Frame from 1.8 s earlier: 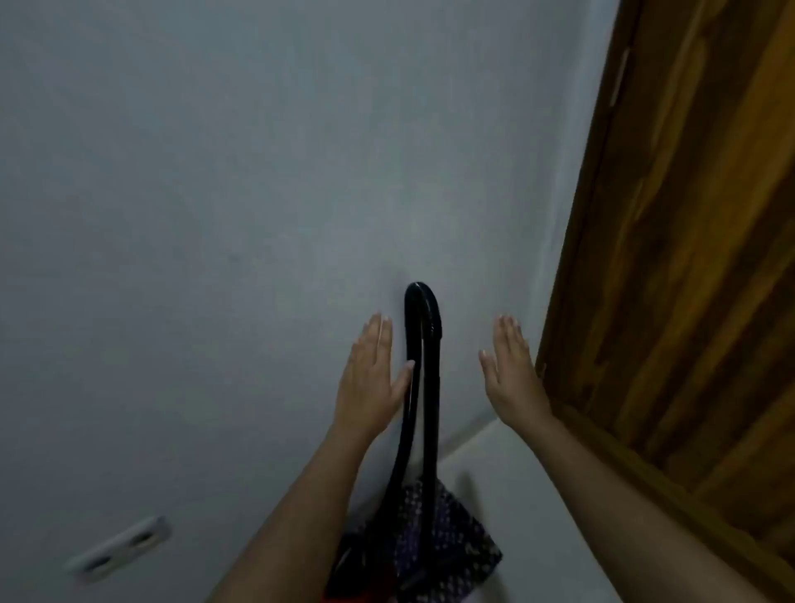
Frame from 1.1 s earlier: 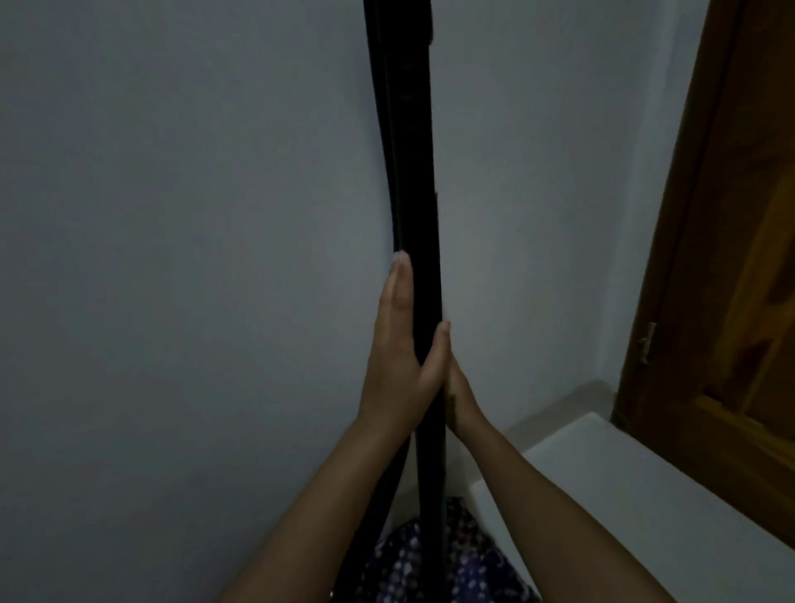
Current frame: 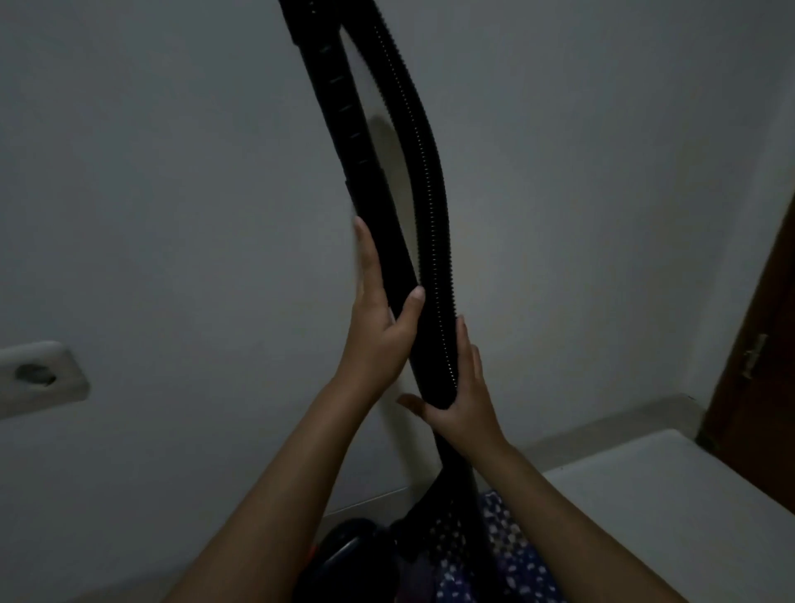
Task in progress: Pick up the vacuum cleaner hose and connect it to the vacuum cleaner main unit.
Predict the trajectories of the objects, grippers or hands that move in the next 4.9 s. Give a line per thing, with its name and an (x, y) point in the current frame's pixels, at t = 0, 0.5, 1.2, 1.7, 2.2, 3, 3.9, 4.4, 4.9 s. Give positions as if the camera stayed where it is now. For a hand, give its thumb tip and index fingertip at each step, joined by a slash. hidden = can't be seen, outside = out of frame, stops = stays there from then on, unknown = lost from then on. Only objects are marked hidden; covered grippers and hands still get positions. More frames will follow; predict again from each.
black vacuum hose and wand with floor nozzle: (432, 367) (425, 381) (464, 400) (463, 399) (428, 76) hidden outside outside outside
red and black vacuum cleaner canister: (354, 572) (354, 572) outside outside outside hidden outside outside outside
left hand: (421, 280)/(356, 209) (374, 297)/(289, 242) (368, 552)/(357, 508) (362, 573)/(370, 528) (216, 505)/(259, 428) unknown
right hand: (395, 393)/(458, 312) (410, 407)/(448, 325) (447, 414)/(473, 347) (445, 419)/(467, 346) (390, 115)/(454, 0) unknown

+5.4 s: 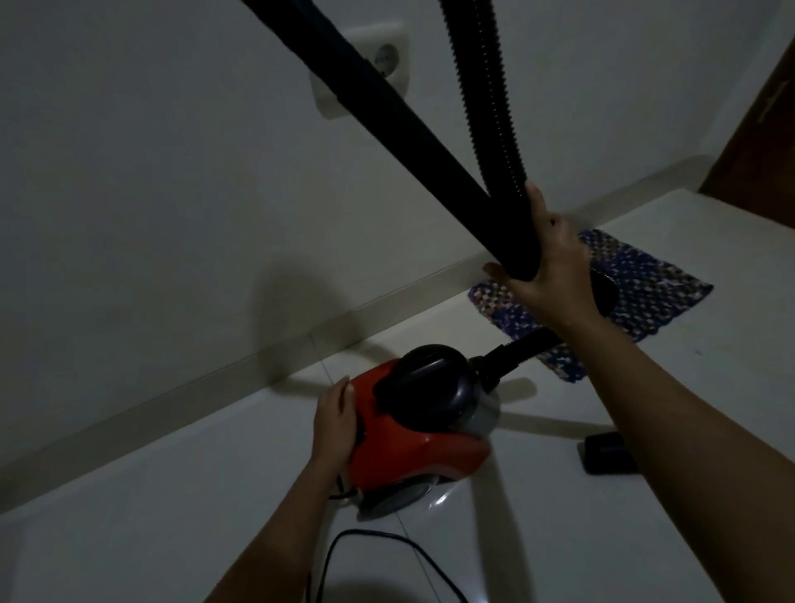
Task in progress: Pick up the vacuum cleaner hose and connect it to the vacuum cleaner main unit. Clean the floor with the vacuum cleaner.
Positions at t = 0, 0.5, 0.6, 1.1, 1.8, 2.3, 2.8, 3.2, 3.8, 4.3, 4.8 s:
black vacuum hose and wand with floor nozzle: (512, 246) (475, 264) (469, 266) (467, 266) (514, 276) (509, 297) (729, 272) (771, 324) (693, 388) (690, 367) outside
left hand: (356, 379)/(365, 381) (355, 407)/(341, 396) (353, 408)/(340, 397) (355, 403)/(346, 393) (456, 294)/(474, 249) (504, 297)/(505, 272) (747, 278)/(696, 272) outside/(743, 341) (734, 378)/(722, 390) (740, 342)/(737, 342) outside
right hand: (481, 262)/(529, 177) (452, 278)/(483, 204) (446, 280)/(475, 208) (443, 285)/(469, 208) (491, 305)/(515, 226) (513, 327)/(519, 250) (747, 278)/(722, 265) (772, 314)/(779, 313) (695, 372)/(672, 382) (682, 351)/(675, 363) (772, 322)/(767, 313)

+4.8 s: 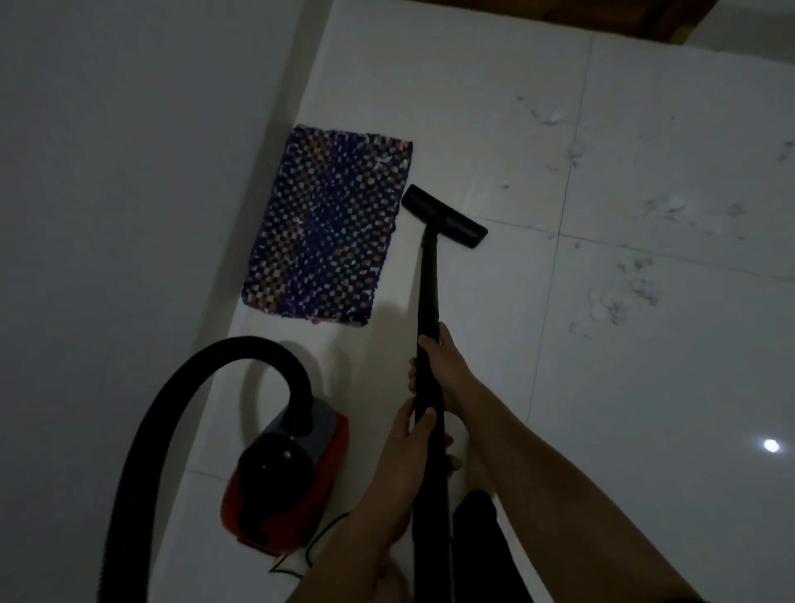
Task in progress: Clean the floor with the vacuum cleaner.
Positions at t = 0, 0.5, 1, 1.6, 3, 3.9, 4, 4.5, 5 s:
black vacuum hose and wand with floor nozzle: (429, 379) (493, 252) (513, 125) (567, 46) (616, 143) (607, 234) (598, 253) (599, 338) (614, 427)
left hand: (439, 406)/(436, 393) (507, 253)/(504, 256) (520, 120)/(519, 134) (589, 22)/(583, 33) (653, 119)/(654, 124) (646, 225)/(642, 228) (635, 250)/(626, 256) (643, 357)/(633, 353) (657, 468)/(657, 463)
right hand: (420, 341)/(416, 328) (476, 224)/(478, 210) (499, 113)/(511, 96) (551, 38)/(566, 29) (593, 136)/(608, 125) (585, 216)/(597, 197) (576, 236)/(587, 216) (574, 311)/(593, 285) (583, 391)/(602, 358)

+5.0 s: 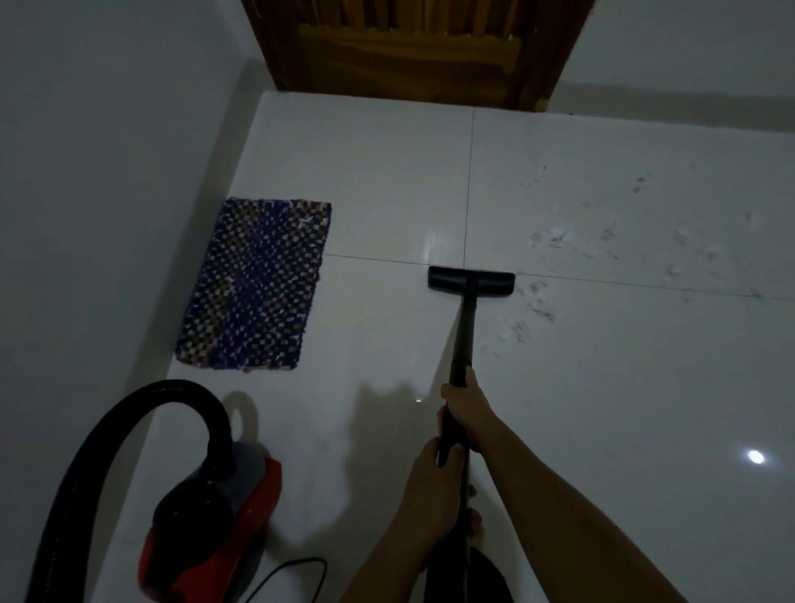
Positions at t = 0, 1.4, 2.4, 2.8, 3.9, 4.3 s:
black vacuum hose and wand with floor nozzle: (455, 416) (527, 506) (554, 250) (568, 187) (611, 143) (628, 154)
left hand: (459, 438)/(465, 436) (551, 546)/(550, 540) (571, 241)/(572, 248) (586, 171)/(582, 181) (631, 122)/(628, 136) (654, 133)/(648, 147)
right hand: (442, 392)/(464, 364) (503, 466)/(523, 431) (535, 244)/(551, 228) (551, 182)/(563, 170) (594, 139)/(606, 131) (610, 150)/(622, 141)

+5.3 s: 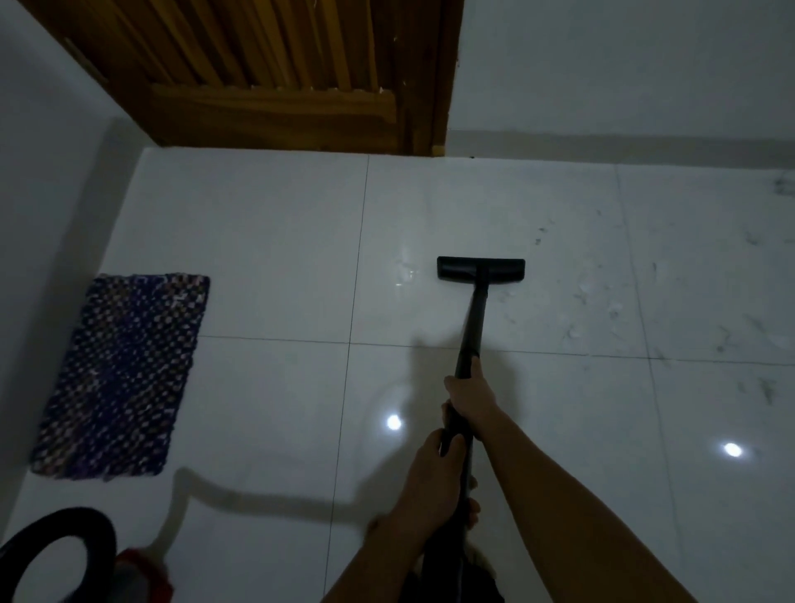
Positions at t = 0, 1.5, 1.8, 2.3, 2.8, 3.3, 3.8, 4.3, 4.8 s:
black vacuum hose and wand with floor nozzle: (458, 413) outside outside (629, 596) (599, 418) (597, 330) (590, 267) (619, 250) (674, 239)
left hand: (462, 430)/(469, 439) outside outside outside (629, 434)/(621, 428) (623, 330)/(628, 332) (615, 258)/(618, 259) (648, 239)/(646, 247) (705, 227)/(695, 236)
right hand: (448, 383)/(474, 353) outside/(514, 602) outside/(569, 575) (589, 537)/(606, 488) (567, 383)/(589, 355) (568, 308)/(582, 285) (562, 247)/(572, 228) (594, 232)/(606, 215) (651, 222)/(665, 210)

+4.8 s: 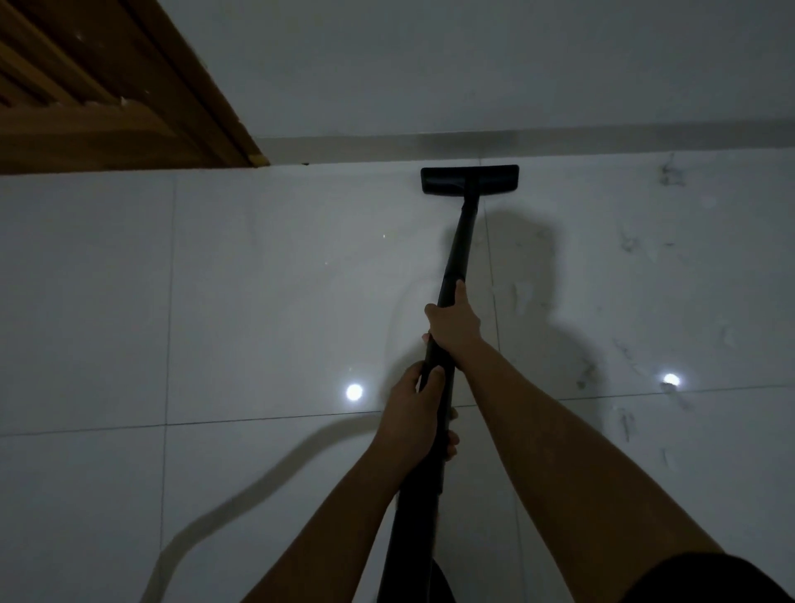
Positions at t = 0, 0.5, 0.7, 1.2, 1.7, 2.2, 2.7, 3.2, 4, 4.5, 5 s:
black vacuum hose and wand with floor nozzle: (440, 348) (458, 364) (459, 389) (446, 467) (455, 595) outside outside outside outside outside (609, 578)
left hand: (441, 364)/(448, 360) (465, 385)/(471, 382) (465, 417)/(470, 409) (448, 512)/(457, 495) outside outside outside outside outside outside outside
right hand: (430, 309)/(461, 279) (446, 325)/(477, 294) (446, 346)/(478, 312) (432, 417)/(461, 375) (439, 528)/(475, 474) outside/(499, 551) outside outside outside outside (564, 510)/(588, 455)

